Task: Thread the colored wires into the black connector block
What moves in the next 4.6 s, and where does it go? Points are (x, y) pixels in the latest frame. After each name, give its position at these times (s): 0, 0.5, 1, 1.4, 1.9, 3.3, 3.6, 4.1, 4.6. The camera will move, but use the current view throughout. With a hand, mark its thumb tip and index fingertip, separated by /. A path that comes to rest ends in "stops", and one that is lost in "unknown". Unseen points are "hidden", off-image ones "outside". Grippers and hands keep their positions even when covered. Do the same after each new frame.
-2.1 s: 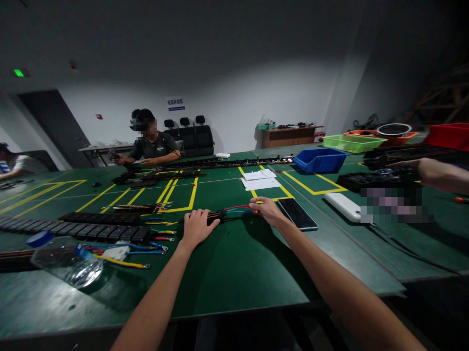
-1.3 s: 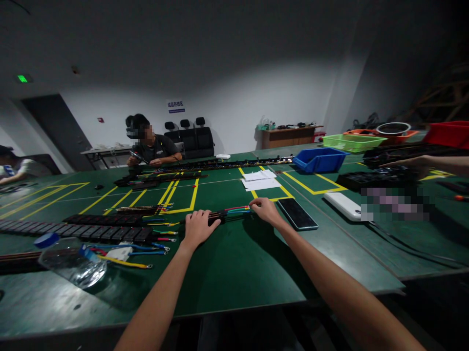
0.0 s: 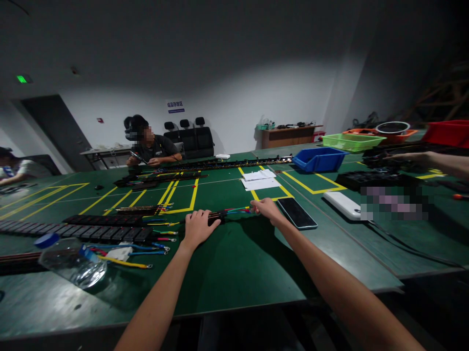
right hand: (251, 203)/(253, 213) (252, 207)/(249, 206) (250, 199)/(246, 199) (251, 198)/(249, 204) (251, 205)/(252, 211) (249, 206)/(247, 203) stops

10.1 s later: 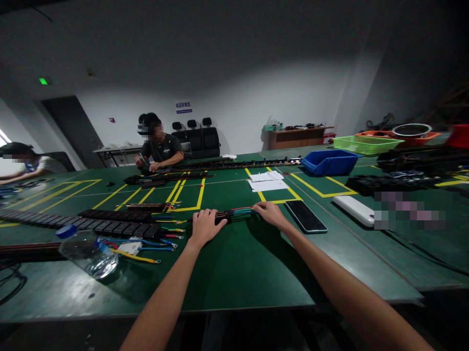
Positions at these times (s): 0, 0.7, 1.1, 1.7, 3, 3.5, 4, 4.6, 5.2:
right hand: (254, 207)/(253, 209) (251, 206)/(252, 201) (252, 209)/(253, 210) (251, 204)/(250, 198) (261, 210)/(253, 204) (263, 211)/(257, 207) (262, 207)/(256, 196) (262, 204)/(252, 200) (261, 209)/(254, 207)

